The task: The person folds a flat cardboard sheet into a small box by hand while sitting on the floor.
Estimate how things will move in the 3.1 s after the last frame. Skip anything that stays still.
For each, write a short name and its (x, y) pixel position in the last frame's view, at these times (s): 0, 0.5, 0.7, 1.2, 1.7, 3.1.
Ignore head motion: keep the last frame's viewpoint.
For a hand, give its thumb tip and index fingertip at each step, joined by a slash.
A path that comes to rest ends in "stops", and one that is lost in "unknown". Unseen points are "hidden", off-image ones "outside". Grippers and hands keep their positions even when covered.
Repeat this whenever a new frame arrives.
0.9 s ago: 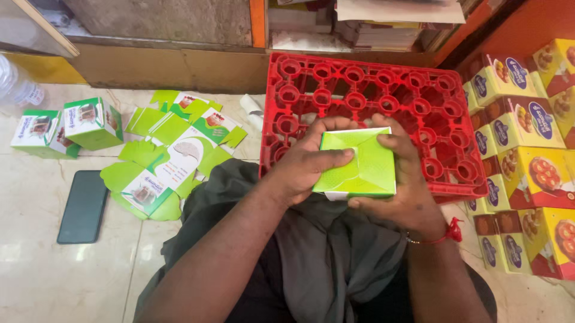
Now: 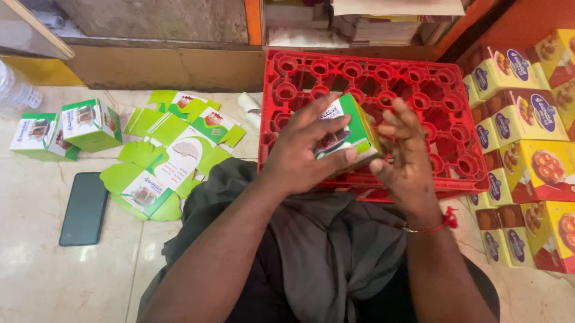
green and white cardboard box: (346, 135) (353, 131) (352, 131) (360, 146) (355, 143) (305, 122)
left hand: (354, 157)/(349, 119) (356, 163)/(356, 135) (352, 161)/(352, 139) (356, 166)/(358, 137) (349, 157)/(357, 133) (306, 148)/(293, 117)
right hand: (372, 160)/(385, 122) (388, 139)/(381, 130) (384, 142)/(383, 131) (381, 157)/(374, 122) (389, 151)/(384, 142) (342, 167)/(357, 132)

